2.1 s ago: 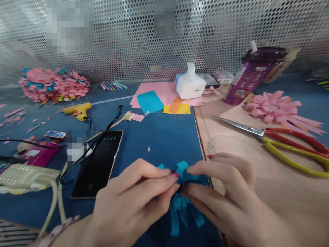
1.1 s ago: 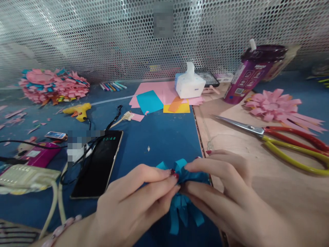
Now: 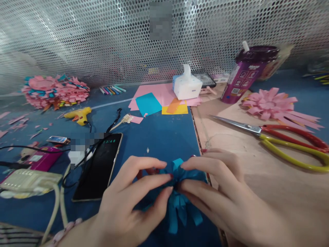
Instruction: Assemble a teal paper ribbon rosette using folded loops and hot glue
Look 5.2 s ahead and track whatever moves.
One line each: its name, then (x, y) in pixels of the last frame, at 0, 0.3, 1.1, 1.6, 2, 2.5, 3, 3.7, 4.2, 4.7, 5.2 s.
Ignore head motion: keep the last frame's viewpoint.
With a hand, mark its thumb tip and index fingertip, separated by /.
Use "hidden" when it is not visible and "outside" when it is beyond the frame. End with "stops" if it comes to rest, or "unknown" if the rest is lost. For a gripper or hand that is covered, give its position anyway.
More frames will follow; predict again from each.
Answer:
teal paper ribbon rosette: (176, 184) (176, 184) (175, 184) (174, 183) (175, 181) (175, 173) (170, 152) (188, 145) (186, 148) stops
left hand: (162, 182)/(172, 180) (163, 182)/(169, 179) (165, 176)/(171, 180) (164, 180)/(169, 165) (168, 180)/(167, 164) (169, 176)/(164, 156) (160, 149)/(147, 131) (175, 132)/(170, 134) (174, 139)/(170, 143) (173, 136)/(170, 137) (185, 146)/(171, 128)
right hand: (189, 181)/(181, 185) (187, 182)/(181, 187) (186, 181)/(180, 184) (186, 179)/(180, 182) (184, 175)/(178, 174) (175, 178)/(170, 146) (203, 120)/(182, 124) (193, 144)/(192, 130) (192, 147)/(190, 133) stops

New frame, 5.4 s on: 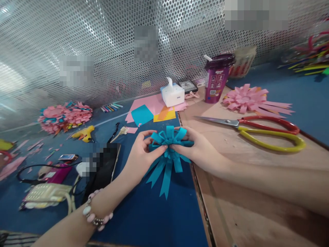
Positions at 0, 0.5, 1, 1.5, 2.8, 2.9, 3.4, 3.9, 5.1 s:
left hand: (166, 145)/(157, 133) (165, 144)/(155, 132) (167, 146)/(154, 129) (155, 141)/(154, 142) (157, 144)/(157, 145) (157, 144)/(157, 144) (163, 146)/(152, 136) (162, 144)/(149, 128) (167, 148)/(162, 141)
right hand: (171, 146)/(169, 133) (171, 145)/(170, 132) (173, 144)/(171, 132) (174, 143)/(173, 134) (173, 143)/(171, 133) (173, 143)/(171, 133) (174, 144)/(171, 133) (171, 139)/(171, 128) (177, 135)/(178, 123)

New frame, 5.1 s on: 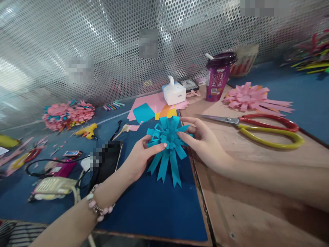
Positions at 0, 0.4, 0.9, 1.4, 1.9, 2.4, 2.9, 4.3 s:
teal paper ribbon rosette: (168, 139) (167, 138) (168, 141) (165, 139) (171, 135) (182, 125) (180, 131) (183, 135)
left hand: (169, 144)/(164, 137) (166, 143)/(164, 136) (164, 142)/(163, 142) (162, 138)/(160, 140) (169, 139)/(166, 134) (185, 129)/(182, 123) (184, 133)/(182, 125) (178, 142)/(177, 131)
right hand: (178, 132)/(180, 120) (177, 130)/(178, 119) (175, 136)/(175, 122) (173, 139)/(175, 122) (183, 131)/(181, 119) (199, 114)/(196, 107) (189, 122)/(190, 109) (190, 129)/(193, 110)

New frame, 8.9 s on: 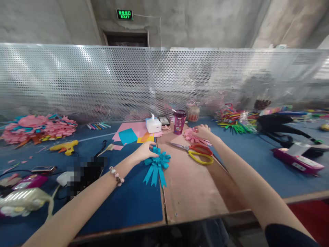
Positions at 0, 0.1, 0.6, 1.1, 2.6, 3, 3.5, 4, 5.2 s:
teal paper ribbon rosette: (158, 161) (160, 162) (169, 143) (183, 141) (186, 140) (181, 150) (178, 143) (176, 140) hidden
pink paper ribbon rosette: (193, 135) (193, 135) (199, 134) (207, 125) (195, 138) (191, 151) (189, 142) (186, 142) (185, 145)
orange multicolored paper rosette: hidden hidden hidden (199, 134) hidden (207, 133) (206, 143) (201, 138) (203, 136)
left hand: (159, 156)/(157, 145) (161, 153)/(158, 145) (170, 133)/(170, 129) (182, 127)/(183, 129) (189, 134)/(186, 128) (186, 146)/(185, 138) (181, 138)/(180, 135) (179, 137)/(179, 133) unknown
right hand: (193, 130)/(194, 127) (194, 130)/(195, 128) (202, 125)/(202, 124) (211, 118)/(208, 119) unknown

